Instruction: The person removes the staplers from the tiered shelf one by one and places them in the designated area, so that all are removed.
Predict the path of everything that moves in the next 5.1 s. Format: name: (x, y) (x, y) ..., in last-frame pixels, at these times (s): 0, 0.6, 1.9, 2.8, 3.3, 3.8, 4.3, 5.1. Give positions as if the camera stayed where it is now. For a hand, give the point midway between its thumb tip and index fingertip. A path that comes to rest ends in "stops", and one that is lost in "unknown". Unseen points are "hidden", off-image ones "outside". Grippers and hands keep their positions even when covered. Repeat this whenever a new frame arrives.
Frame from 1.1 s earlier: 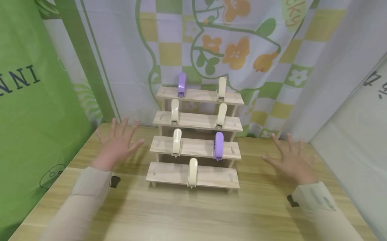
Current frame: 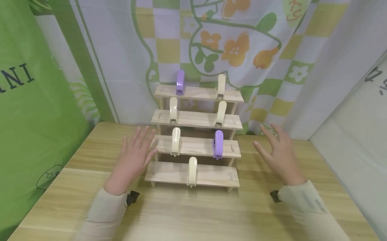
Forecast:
cream mini stapler: (221, 86) (221, 86) (221, 86) (221, 85) (222, 86) (227, 87) (241, 93) (267, 114)
left hand: (159, 139) (164, 145) (166, 147) unknown
right hand: (259, 135) (254, 122) (230, 92) (222, 89) (224, 89) (228, 91) (242, 97) (267, 118)

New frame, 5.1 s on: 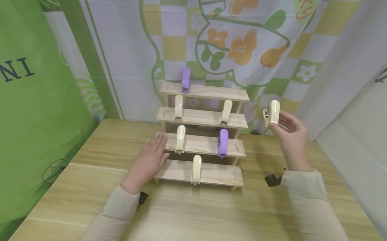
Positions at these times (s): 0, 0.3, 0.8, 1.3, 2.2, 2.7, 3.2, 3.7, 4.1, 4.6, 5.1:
cream mini stapler: (273, 114) (279, 120) (284, 130) (286, 137) (286, 143) stops
right hand: (273, 118) (280, 123) (286, 132) (288, 139) (289, 145) (289, 147) (289, 148) (293, 143) (288, 133) (270, 120) (245, 108)

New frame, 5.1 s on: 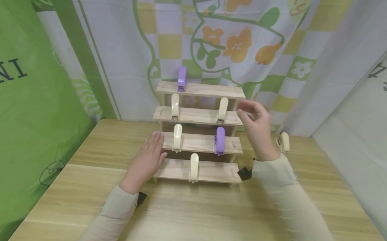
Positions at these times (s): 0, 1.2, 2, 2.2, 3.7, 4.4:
purple mini stapler: (182, 79) (182, 79) (182, 77) (182, 78) (185, 79) (206, 86)
right hand: (241, 106) (196, 85) (184, 83) (184, 83) (188, 85) (208, 93)

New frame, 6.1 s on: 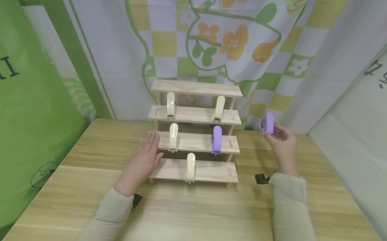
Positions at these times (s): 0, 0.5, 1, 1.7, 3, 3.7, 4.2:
purple mini stapler: (268, 125) (267, 133) (266, 139) stops
right hand: (270, 129) (269, 136) (268, 143) (267, 144) (268, 129) (243, 126) (230, 113)

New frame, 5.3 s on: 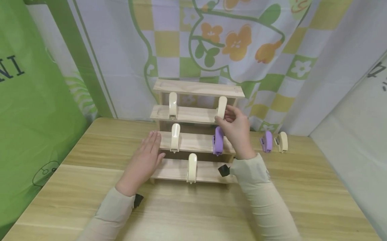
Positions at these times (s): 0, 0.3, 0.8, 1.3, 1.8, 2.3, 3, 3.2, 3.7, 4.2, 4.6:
cream mini stapler: (221, 108) (221, 108) (223, 109) (235, 112) (247, 117) (257, 121) (254, 132) (253, 134) (252, 138) stops
right hand: (223, 112) (224, 113) (225, 113) (237, 117) (250, 121) (259, 125) (257, 134) (256, 137) (255, 140) stops

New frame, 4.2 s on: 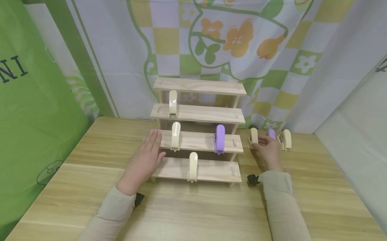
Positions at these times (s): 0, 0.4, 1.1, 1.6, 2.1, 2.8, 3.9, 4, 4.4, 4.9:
right hand: (256, 140) (257, 141) (258, 140) (261, 129) (252, 124) (230, 135) (224, 139) (224, 139) (225, 140) (231, 139)

